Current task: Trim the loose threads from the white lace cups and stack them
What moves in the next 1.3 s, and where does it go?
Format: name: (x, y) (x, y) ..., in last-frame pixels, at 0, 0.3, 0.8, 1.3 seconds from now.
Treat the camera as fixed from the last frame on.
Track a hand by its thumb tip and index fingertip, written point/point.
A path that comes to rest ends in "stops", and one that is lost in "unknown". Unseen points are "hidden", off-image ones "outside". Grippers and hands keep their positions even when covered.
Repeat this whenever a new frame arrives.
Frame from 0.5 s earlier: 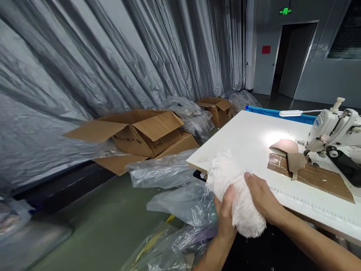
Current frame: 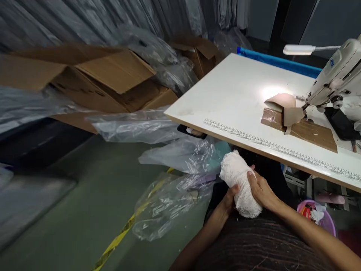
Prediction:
stack of white lace cups: (241, 184) (236, 180) (237, 176) (239, 176)
right hand: (246, 170)/(240, 172) (239, 179)/(242, 173) (246, 180)/(247, 160) (246, 178)/(244, 175)

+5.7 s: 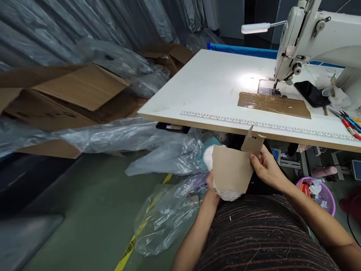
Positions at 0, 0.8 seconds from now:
right hand: (248, 155)/(247, 153) (240, 161)/(242, 169)

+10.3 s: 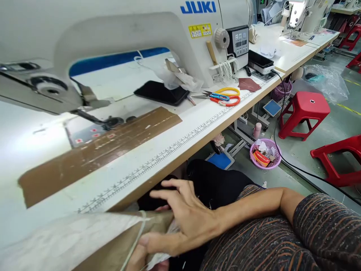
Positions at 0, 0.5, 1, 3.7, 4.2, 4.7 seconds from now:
stack of white lace cups: (73, 241) (98, 262) outside (146, 260) outside outside
tan paper pattern piece: (121, 247) (116, 266) outside (137, 245) outside outside
white elastic loop: (136, 239) (132, 259) outside (132, 259) outside hidden
right hand: (127, 266)/(145, 200) outside outside/(193, 269) (129, 251)/outside outside outside

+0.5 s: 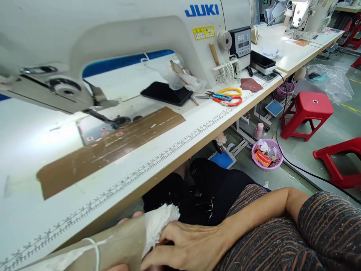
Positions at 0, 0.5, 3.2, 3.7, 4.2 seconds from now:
stack of white lace cups: (107, 252) outside (150, 253) outside outside
tan paper pattern piece: (123, 257) outside (142, 238) outside outside
white elastic loop: (137, 250) outside (138, 252) outside hidden
right hand: outside outside/(194, 262) (135, 243)/(131, 266) outside outside

